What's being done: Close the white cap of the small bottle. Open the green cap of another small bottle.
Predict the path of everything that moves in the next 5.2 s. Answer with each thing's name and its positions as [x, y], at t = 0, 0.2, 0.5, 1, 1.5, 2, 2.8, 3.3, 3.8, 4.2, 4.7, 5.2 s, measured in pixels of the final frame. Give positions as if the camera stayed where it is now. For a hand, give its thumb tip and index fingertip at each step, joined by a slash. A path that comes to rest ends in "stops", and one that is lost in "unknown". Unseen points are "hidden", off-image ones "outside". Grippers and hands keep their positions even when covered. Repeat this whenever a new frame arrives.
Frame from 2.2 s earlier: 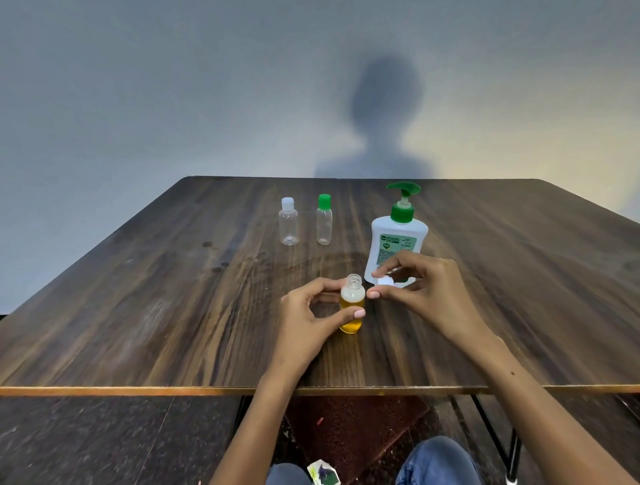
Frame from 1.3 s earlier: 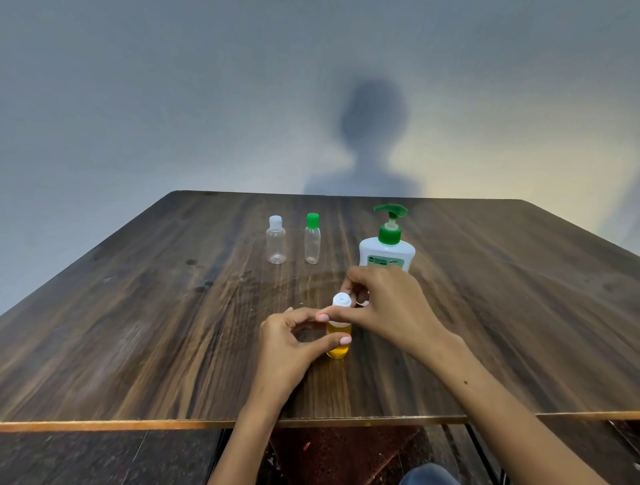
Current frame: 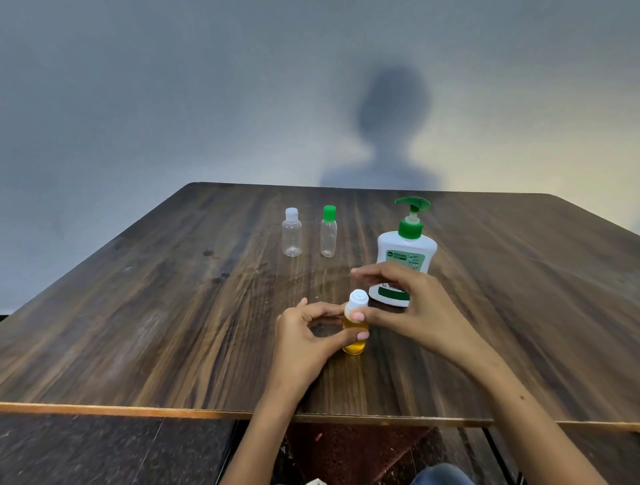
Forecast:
small bottle of amber liquid: [355, 330] [355, 330] [356, 329] [356, 329] [357, 330] [347, 284] [356, 246] stops
white bottle cap: [358, 299] [358, 301] [357, 299] [358, 302] [360, 300] [348, 259] [361, 229] stops
small clear oval bottle: [328, 238] [328, 238] [328, 238] [328, 238] [328, 238] [328, 238] [328, 238] [328, 238] [327, 245] [330, 306] [330, 309] [330, 312]
green bottle cap: [329, 212] [329, 212] [329, 212] [329, 212] [329, 212] [329, 212] [329, 212] [329, 212] [327, 220] [333, 273] stops
left hand: [369, 328]/[359, 308] [370, 329]/[357, 307] [369, 329]/[358, 304] [373, 328]/[364, 304] [369, 331]/[358, 302] [360, 286]/[343, 266] [344, 245]/[331, 238] [342, 235]/[325, 202] [337, 222]/[330, 204] [347, 285]/[335, 264] [346, 302]/[336, 281] [344, 307]/[336, 286]
right hand: [353, 309]/[352, 273] [359, 307]/[348, 286] [361, 304]/[349, 269] [356, 309]/[341, 290] [355, 310]/[344, 285] [397, 301]/[385, 284] [384, 302]/[372, 290] [348, 308]/[334, 293] [354, 304]/[339, 299] [336, 309]/[342, 265] [356, 296]/[342, 263] [318, 280]/[324, 269]

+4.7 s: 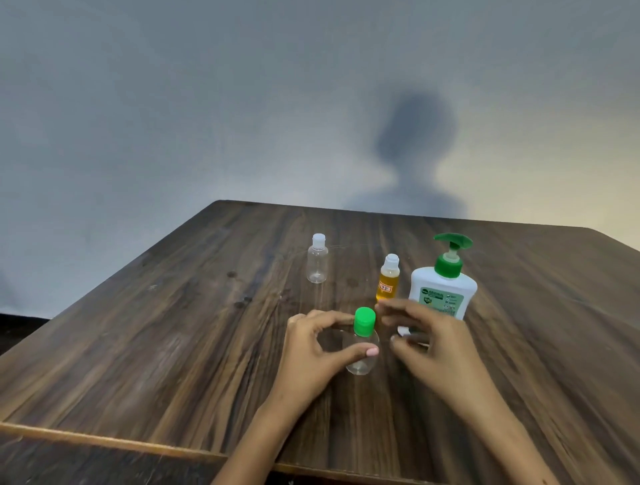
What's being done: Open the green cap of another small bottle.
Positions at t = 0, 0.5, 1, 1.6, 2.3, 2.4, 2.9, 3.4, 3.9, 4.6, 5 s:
green bottle cap: [364, 321] [367, 317] [368, 321] [368, 321] [368, 323] [368, 323] [368, 319] [369, 320] [368, 317] [481, 361] [477, 378]
left hand: [379, 345]/[367, 320] [376, 352]/[366, 325] [374, 351]/[367, 327] [374, 354]/[369, 327] [377, 353]/[371, 329] [375, 350]/[370, 327] [377, 352]/[374, 329] [376, 349]/[372, 327] [379, 351]/[373, 329] [380, 356]/[373, 333] [383, 359]/[377, 335]
right hand: [388, 338]/[375, 302] [349, 320]/[356, 307] [356, 327]/[357, 311] [359, 329]/[353, 305] [358, 334]/[358, 322] [366, 335]/[342, 315] [351, 329]/[361, 302] [364, 335]/[351, 294] [350, 330]/[355, 304] [466, 372]/[494, 362] [457, 389]/[489, 368]

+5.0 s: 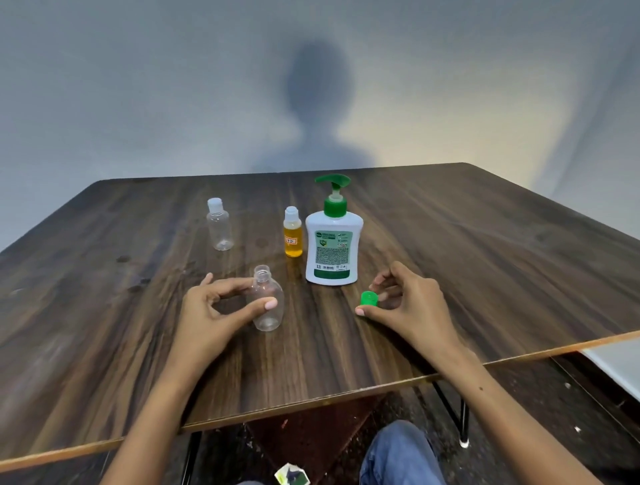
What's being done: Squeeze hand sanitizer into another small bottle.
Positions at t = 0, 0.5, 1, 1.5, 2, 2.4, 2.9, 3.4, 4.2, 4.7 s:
small clear oval bottle: [265, 301] [267, 241] [272, 243] [270, 241] [281, 224] [278, 225] [279, 222] [280, 225] [284, 238] [281, 233]
white sanitizer bottle with green pump: [333, 241] [333, 241] [326, 237] [317, 252] [315, 252] [314, 250] [313, 252] [311, 256] [307, 262] [308, 260]
left hand: [277, 302]/[274, 282] [282, 238]/[278, 219] [285, 240]/[282, 224] [284, 234]/[279, 216] [298, 222]/[290, 204] [294, 223]/[290, 207] [295, 218]/[291, 200] [300, 219]/[291, 200] [299, 233]/[294, 206] [292, 234]/[285, 205]
right hand: [353, 312]/[378, 288] [355, 206]/[362, 188] [334, 189]/[332, 172] [325, 197]/[324, 181] [323, 199]/[310, 177] [324, 195]/[309, 176] [315, 199]/[304, 180] [315, 211]/[308, 183] [317, 212]/[306, 187] [321, 211]/[304, 183]

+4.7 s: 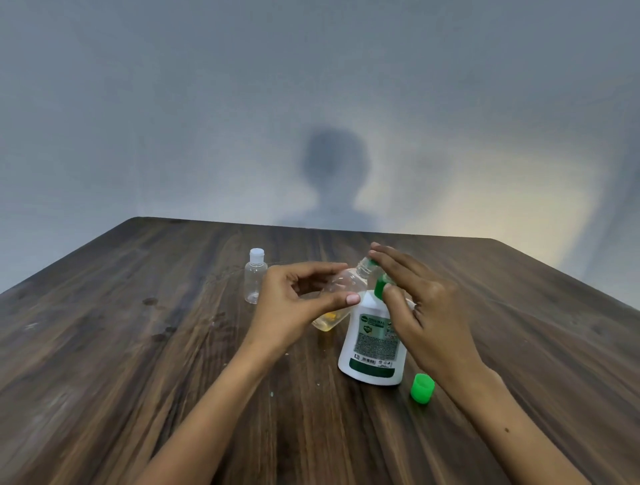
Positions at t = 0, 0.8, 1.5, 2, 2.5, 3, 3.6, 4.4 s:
right hand: [393, 278]/[370, 246] [393, 276]/[372, 249] [388, 277]/[368, 254] [384, 264]/[372, 248] [380, 272]/[369, 254] [387, 263]/[369, 248] [379, 270]/[370, 253] [379, 265]/[370, 250]

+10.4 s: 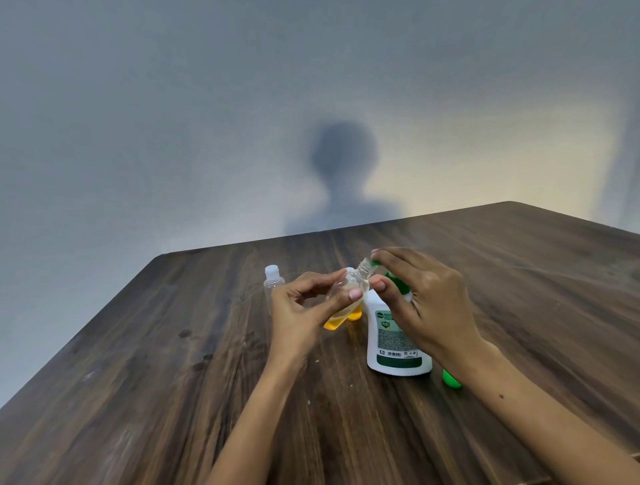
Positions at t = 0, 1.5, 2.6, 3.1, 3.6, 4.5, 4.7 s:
right hand: [372, 268]/[373, 256] [369, 282]/[374, 254] [366, 282]/[374, 255] [373, 270]/[374, 251] stops

